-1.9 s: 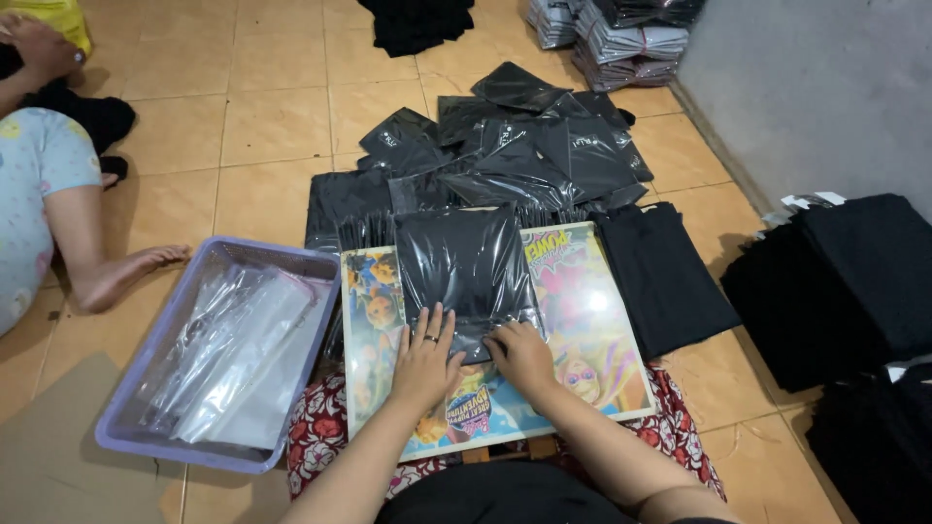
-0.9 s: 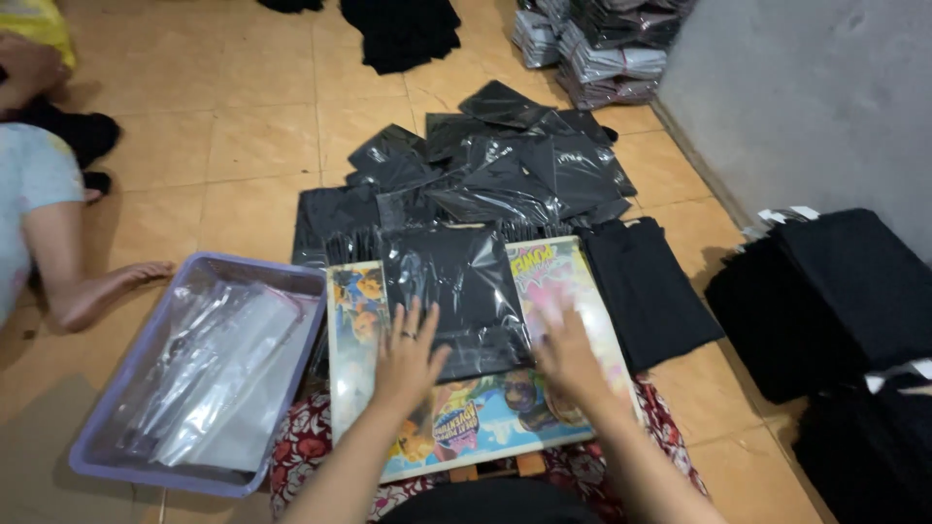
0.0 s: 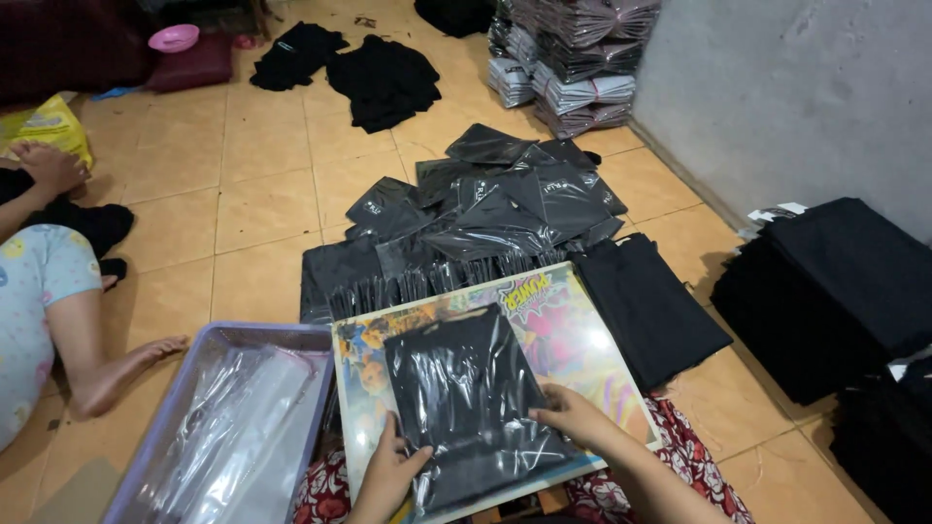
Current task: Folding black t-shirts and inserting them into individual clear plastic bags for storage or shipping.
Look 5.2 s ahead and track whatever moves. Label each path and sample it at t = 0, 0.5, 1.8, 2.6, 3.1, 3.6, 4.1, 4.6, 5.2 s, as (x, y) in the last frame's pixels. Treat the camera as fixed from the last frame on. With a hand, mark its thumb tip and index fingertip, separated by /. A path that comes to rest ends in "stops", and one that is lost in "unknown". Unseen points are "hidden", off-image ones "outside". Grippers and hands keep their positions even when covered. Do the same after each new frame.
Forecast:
black t-shirt in clear plastic bag: (473, 403) (454, 346) (463, 348) (462, 354) stops
left hand: (429, 442)/(383, 412) (423, 364)/(433, 340) (446, 357)/(458, 338) (447, 358)/(457, 338) (447, 358)/(456, 338) (410, 457)/(430, 436) (430, 473)/(434, 465) (437, 478)/(437, 477) (436, 477)/(437, 479)
right hand: (529, 411)/(528, 400) (485, 384)/(474, 373) (453, 391)/(460, 385) (536, 386)/(522, 365) (554, 419)/(557, 424) (587, 413)/(582, 404) (562, 426)/(553, 420) (503, 478)/(504, 456) (602, 419)/(604, 416)

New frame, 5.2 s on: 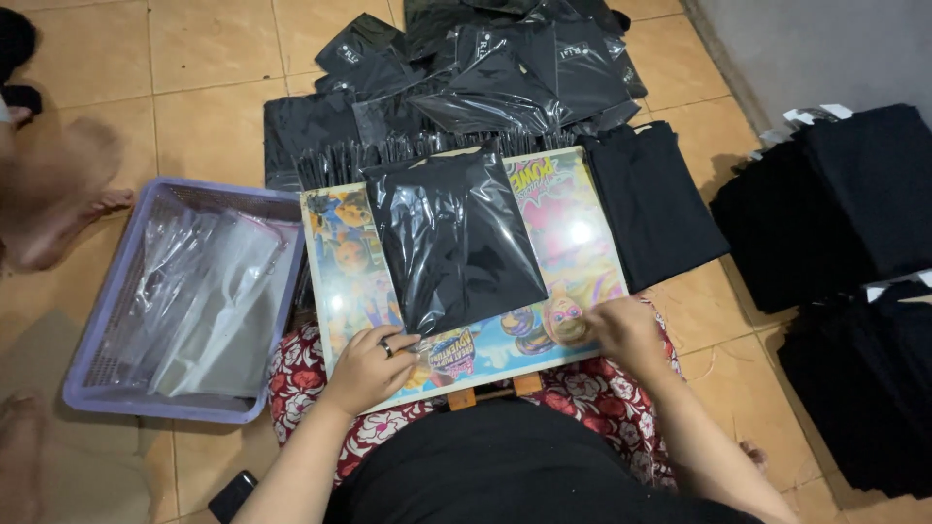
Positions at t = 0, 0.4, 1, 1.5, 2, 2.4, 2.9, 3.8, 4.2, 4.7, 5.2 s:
black t-shirt in clear plastic bag: (456, 243) (454, 244) (449, 245) (454, 253) (458, 253) (456, 253) (456, 251) (456, 252) (455, 256) (446, 255) (450, 265)
left hand: (413, 360)/(414, 361) (410, 369)/(414, 365) (398, 349)/(405, 341) (383, 336)/(389, 339) (411, 359)/(417, 351) (407, 333)/(413, 336) (401, 322)/(404, 330) (408, 323)/(386, 325) (401, 318)/(383, 282) (466, 330)/(450, 279) (458, 274)/(440, 220)
right hand: (585, 317)/(589, 314) (775, 284)/(791, 301) (546, 320)/(547, 312) (552, 310)/(550, 311) (555, 307)/(549, 309) (552, 301)/(553, 313) (554, 293)/(551, 308) (541, 288)/(551, 302) (556, 294)/(558, 259) (491, 303)/(494, 259) (443, 244)/(436, 208)

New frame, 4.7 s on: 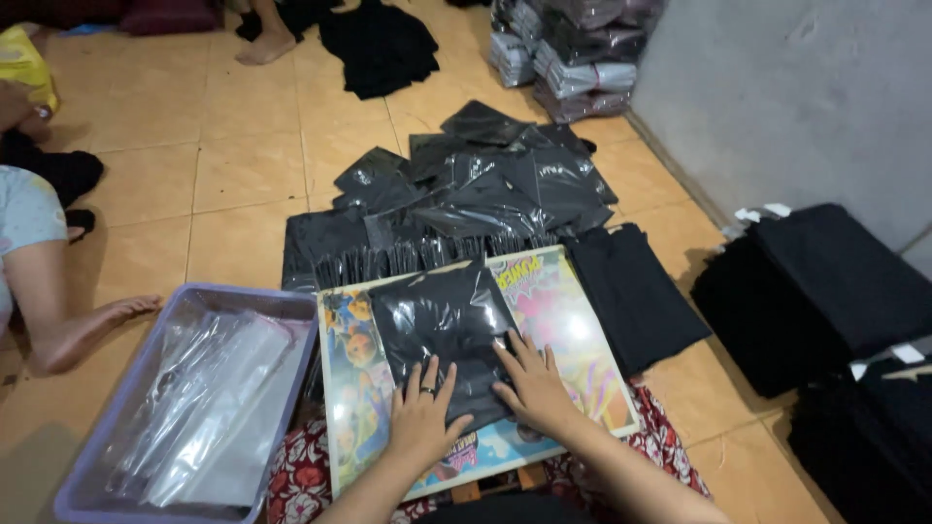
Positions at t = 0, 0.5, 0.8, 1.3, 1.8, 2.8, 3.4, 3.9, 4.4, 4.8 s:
black t-shirt in clear plastic bag: (449, 346) (452, 357) (452, 355) (454, 358) (479, 212) (521, 194) stops
folded black t-shirt: (635, 300) (635, 300) (635, 300) (635, 300) (635, 300) (633, 300) (652, 268) (516, 370) stops
left hand: (470, 416)/(453, 366) (461, 361)/(443, 312) (459, 361)/(443, 312) (439, 347)/(426, 311) (374, 329)/(376, 303) (418, 341)/(413, 317) (417, 344)/(416, 323) (376, 338)/(364, 315) (540, 402)/(540, 362) (486, 346)/(483, 310)
right hand: (493, 388)/(493, 347) (446, 334)/(439, 301) (445, 331)/(438, 299) (491, 326)/(506, 287) (523, 230)/(525, 216) (679, 333)/(678, 353) (667, 312)/(677, 293) (562, 397)/(571, 385) (552, 382)/(547, 348) (540, 398)/(537, 358)

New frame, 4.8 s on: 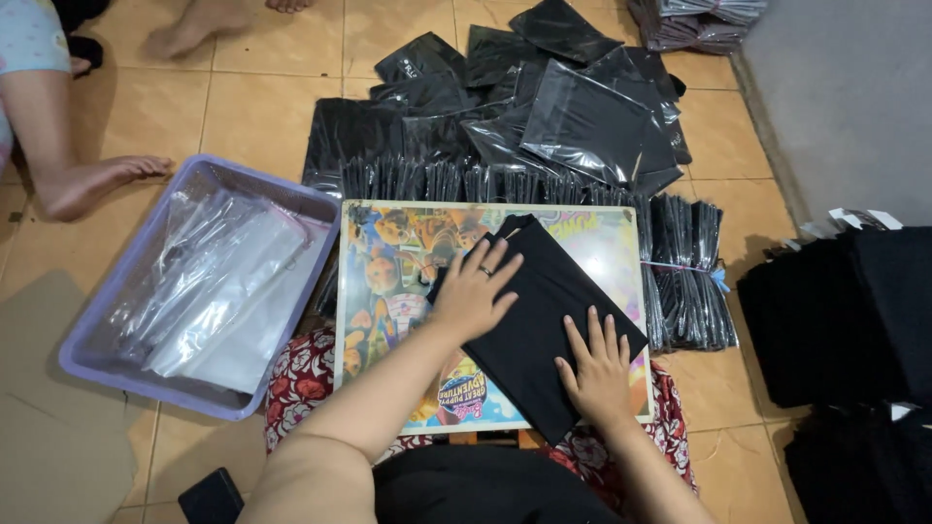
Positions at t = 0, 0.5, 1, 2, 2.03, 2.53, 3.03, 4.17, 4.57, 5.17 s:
folded black t-shirt: (537, 323) (538, 325) (537, 323) (533, 323) (532, 323) (503, 318) (485, 307) (515, 321) (532, 328) (523, 324)
black-handled scissors: hidden hidden hidden hidden hidden outside outside hidden hidden (799, 449)
left hand: (516, 296)/(521, 257) (418, 270)/(432, 272) (337, 218)/(341, 214) (452, 248)/(444, 249) (453, 249)/(445, 250) (438, 252)/(429, 252) (452, 251)/(445, 256) (445, 251)/(434, 257) (451, 259)/(443, 268) (448, 260)/(440, 268)
right hand: (557, 360)/(565, 319) (560, 359)/(570, 319) (560, 358)/(570, 317) (557, 357)/(565, 317) (557, 357)/(566, 317) (738, 388)/(747, 378) (674, 496)/(670, 484) unknown

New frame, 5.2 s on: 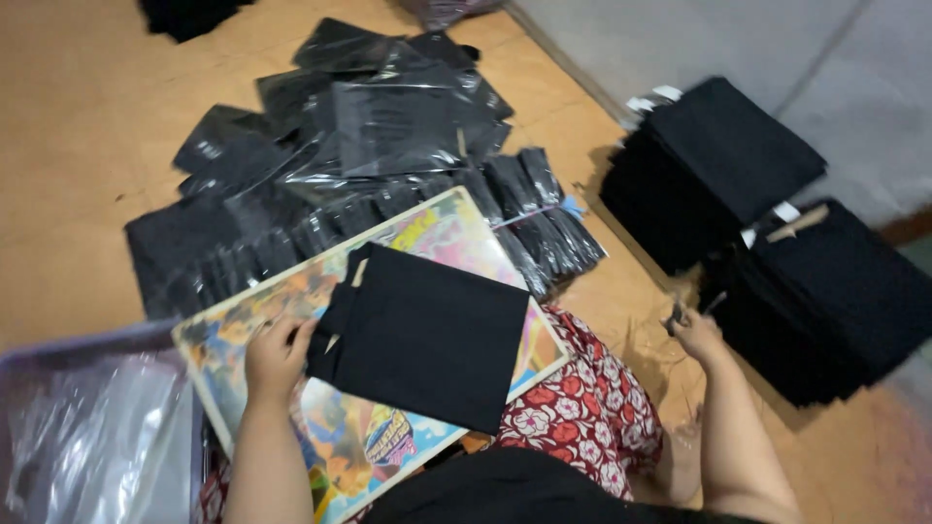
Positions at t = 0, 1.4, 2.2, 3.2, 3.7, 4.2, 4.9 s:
black-handled scissors: (695, 311) (611, 331) (613, 322) (377, 351) (352, 347) (344, 348) (601, 241)
left hand: (311, 322)/(310, 333) (306, 318)/(303, 330) (309, 317)/(310, 333) (314, 324)/(312, 329) (315, 325)/(311, 333) (314, 327)/(310, 335) (241, 330)/(154, 334)
right hand: (669, 318)/(679, 315) (609, 346)/(620, 353) (603, 332)/(615, 339) (412, 368)/(410, 340) (383, 360)/(375, 332) (376, 365)/(371, 336) (594, 270)/(616, 258)

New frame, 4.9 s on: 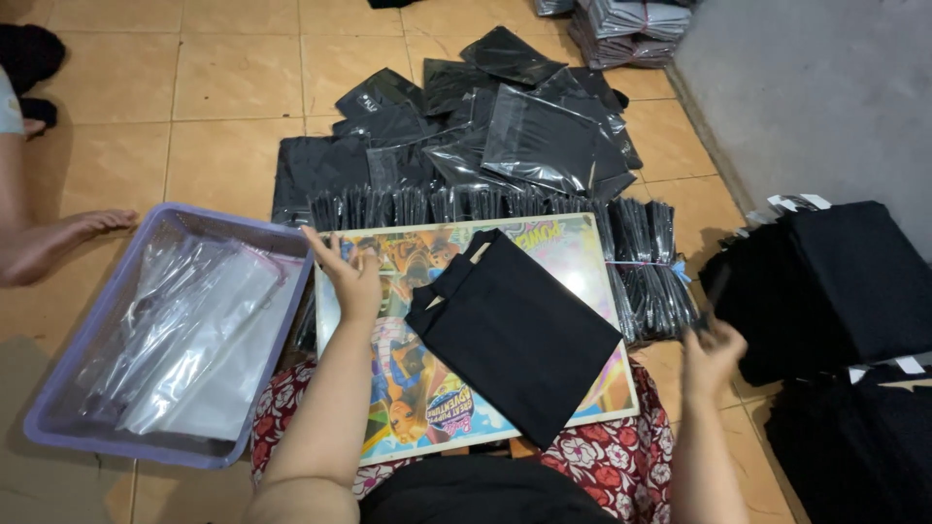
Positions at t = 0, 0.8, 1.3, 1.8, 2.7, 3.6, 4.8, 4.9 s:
folded black t-shirt: (514, 333) (503, 326) (503, 318) (532, 306) stops
empty clear plastic bag: hidden hidden hidden hidden (158, 312) (191, 312) (6, 172) (14, 180)
left hand: (368, 255)/(307, 228) (504, 312)/(509, 275) (498, 299)/(504, 264) (217, 325)/(209, 301) (188, 347)/(162, 349) (161, 337)/(148, 338) (30, 287)/(20, 309) (61, 284)/(66, 304)
right hand: (687, 333)/(714, 330) (694, 378)/(699, 369) (516, 324)/(518, 283) (548, 323)/(558, 282) stops

